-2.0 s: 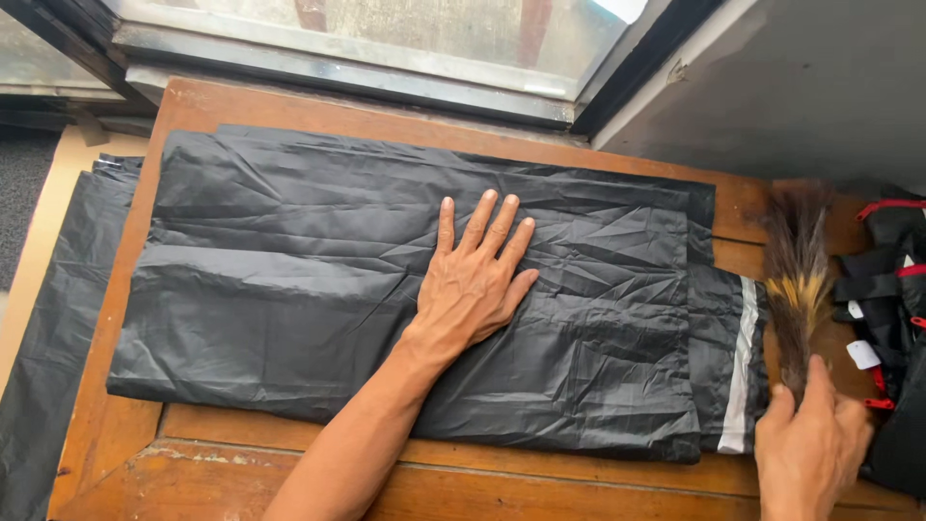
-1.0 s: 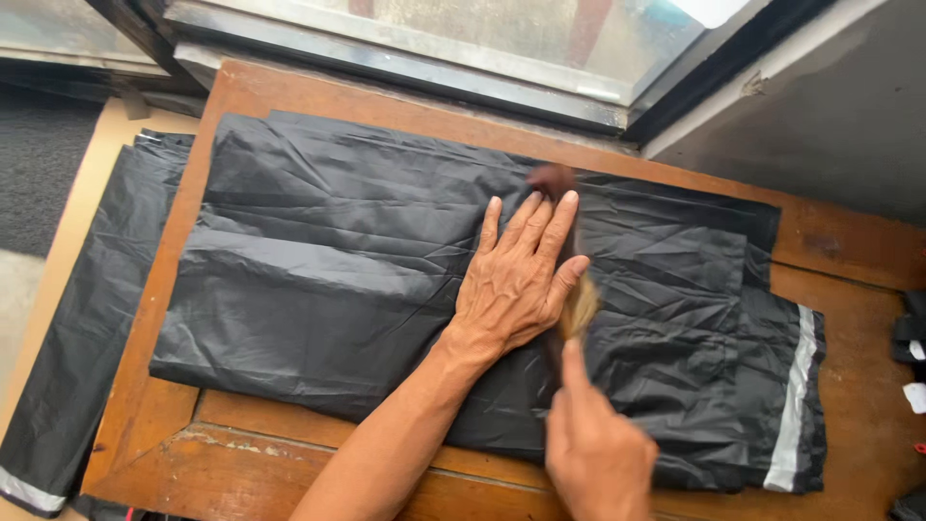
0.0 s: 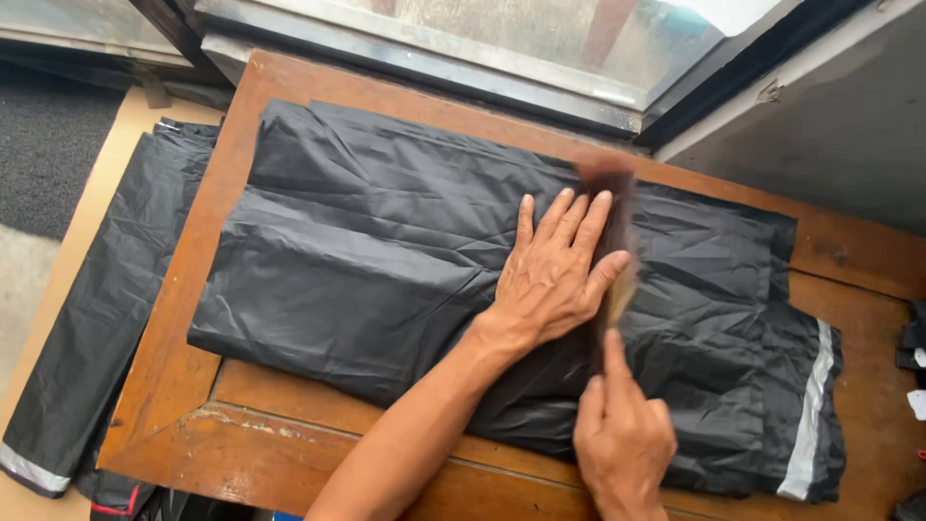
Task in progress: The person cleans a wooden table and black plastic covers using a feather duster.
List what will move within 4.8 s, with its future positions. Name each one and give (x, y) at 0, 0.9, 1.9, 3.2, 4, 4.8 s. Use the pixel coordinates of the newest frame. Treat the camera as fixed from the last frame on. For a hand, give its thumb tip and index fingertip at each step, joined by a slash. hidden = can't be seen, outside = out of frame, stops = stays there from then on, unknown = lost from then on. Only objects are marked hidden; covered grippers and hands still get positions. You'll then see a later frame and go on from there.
brown and yellow feather duster: (616, 289) (416, 239) (728, 285) (321, 206) (316, 216) (731, 286)
folded black plastic cover with reflective stripe: (514, 301) (513, 309) (508, 286) (455, 261) (529, 282) (525, 290)
left hand: (620, 260)/(603, 195) (386, 229)/(395, 183) (417, 210)/(414, 168) (181, 134)/(239, 111) (263, 159)/(258, 128) (567, 316)/(568, 251)
right hand: (607, 382)/(623, 336) (421, 347)/(425, 289) (695, 375)/(717, 331) (318, 316)/(331, 256) (338, 330)/(340, 266) (685, 382)/(713, 340)

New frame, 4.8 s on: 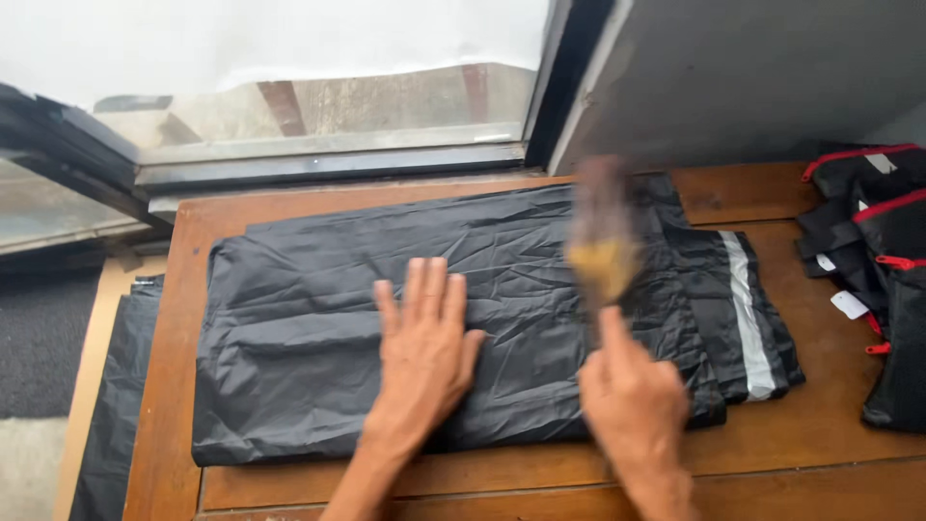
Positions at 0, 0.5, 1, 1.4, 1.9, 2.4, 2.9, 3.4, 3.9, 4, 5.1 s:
brown and yellow feather duster: (603, 260) (698, 278) (671, 284) (589, 302) (611, 292) (611, 294) (610, 293) (614, 292) (617, 289) (618, 291) (580, 267)
left hand: (480, 331)/(460, 276) (567, 335)/(558, 282) (570, 335)/(555, 281) (566, 336)/(550, 281) (564, 332)/(546, 277) (563, 338)/(544, 284) (559, 337)/(540, 283) (557, 330)/(538, 278) (555, 328)/(537, 274) (556, 327)/(537, 274) (553, 329)/(533, 286)
right hand: (599, 355)/(607, 310) (686, 376)/(698, 330) (676, 376)/(680, 332) (635, 386)/(630, 356) (636, 380)/(635, 346) (631, 381)/(635, 344) (628, 381)/(633, 341) (633, 377)/(639, 343) (632, 377)/(643, 345) (634, 377)/(643, 347) (614, 346)/(604, 307)

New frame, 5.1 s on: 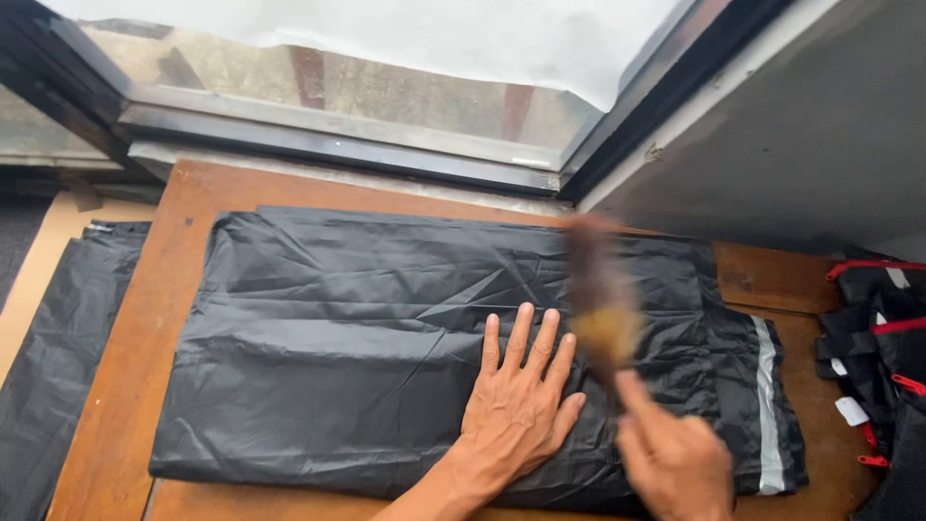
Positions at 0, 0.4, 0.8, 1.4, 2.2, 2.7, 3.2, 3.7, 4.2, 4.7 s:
brown and yellow feather duster: (605, 324) (503, 286) (588, 266) (622, 296) (573, 297) (685, 288) (560, 329) (561, 341) (489, 364) (450, 363)
folded black plastic cover with reflective stripe: (470, 359) (472, 347) (460, 355) (440, 366) (456, 346) (473, 359) stops
left hand: (579, 395)/(566, 343) (477, 291)/(479, 264) (474, 308)/(445, 244) (539, 282)/(525, 229) (528, 284)/(530, 227) (507, 290)/(503, 239) (488, 269)/(484, 243) (513, 274)/(508, 260) (472, 252)/(474, 222) (473, 249)/(467, 205)
right hand: (626, 416)/(625, 374) (544, 383)/(538, 336) (598, 362)/(611, 316) (618, 392)/(636, 348) (585, 402)/(592, 360) (679, 375)/(686, 335) (579, 427)/(582, 384) (582, 450)/(585, 407) (523, 467)/(518, 421) (481, 454)/(473, 398)

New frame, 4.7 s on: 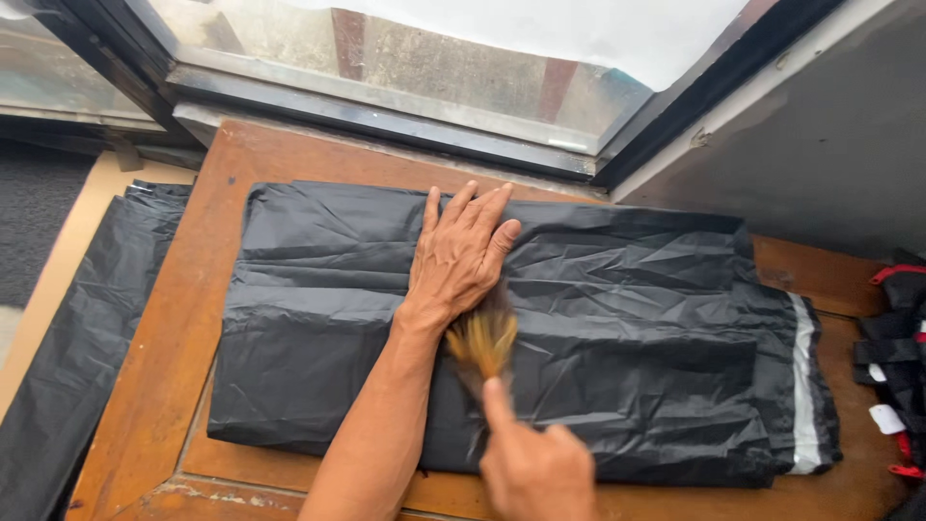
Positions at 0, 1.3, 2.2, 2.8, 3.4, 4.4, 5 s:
brown and yellow feather duster: (482, 340) (559, 307) (405, 320) (352, 432) (338, 95) (388, 265) (660, 264)
folded black plastic cover with reflective stripe: (514, 336) (514, 336) (514, 336) (514, 336) (436, 295) (499, 332) (512, 340)
left hand: (514, 227)/(509, 184) (532, 240)/(517, 195) (583, 391)/(576, 328) (588, 336)/(600, 313) (545, 326)/(543, 321) (321, 212)/(320, 194) (381, 231)/(376, 187)
right hand: (507, 431)/(504, 375) (633, 359)/(602, 318) (490, 273)/(454, 284) (418, 341)/(394, 348) (435, 180)/(422, 144) (421, 365)/(415, 307) (644, 351)/(657, 304)

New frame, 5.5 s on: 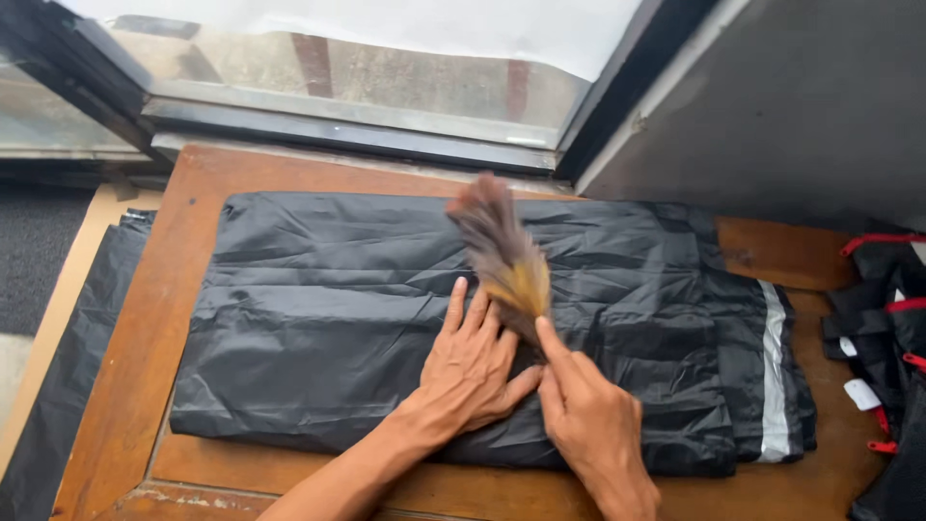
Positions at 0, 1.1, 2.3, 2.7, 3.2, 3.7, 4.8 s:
brown and yellow feather duster: (514, 275) (675, 259) (695, 290) (630, 341) (681, 421) (702, 397) (482, 409)
left hand: (546, 372)/(515, 324) (550, 370)/(528, 295) (539, 400)/(522, 317) (521, 403)/(513, 335) (504, 406)/(497, 327) (517, 403)/(514, 331) (425, 309)/(414, 253)
right hand: (558, 372)/(553, 319) (659, 355)/(674, 314) (675, 382)/(695, 340) (619, 448)/(631, 403) outside/(671, 492) (675, 504)/(694, 460) (546, 516)/(509, 467)

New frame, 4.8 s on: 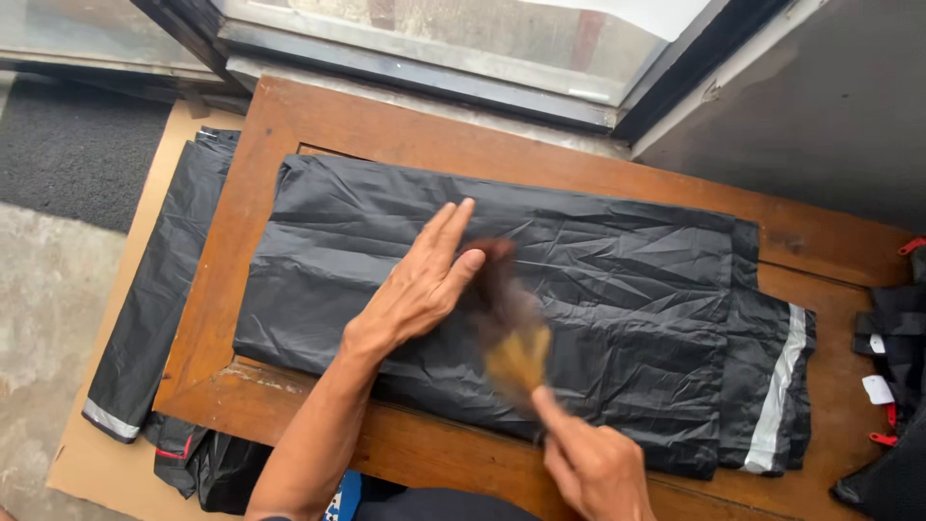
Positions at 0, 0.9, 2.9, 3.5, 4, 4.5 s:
brown and yellow feather duster: (514, 347) (504, 339) (704, 302) (619, 280) (683, 282) (666, 291)
folded black plastic cover with reflective stripe: (521, 316) (524, 301) (507, 257) (493, 294) stops
left hand: (479, 256)/(473, 203) (489, 224)/(479, 185) (432, 305)/(434, 323) (463, 392)/(456, 365) (610, 300)/(632, 249) (612, 304)/(634, 252)
right hand: (556, 440)/(531, 397) (582, 390)/(569, 350) (690, 381)/(691, 384) (594, 353)/(621, 328) (672, 356)/(693, 316) (668, 367)/(680, 328)

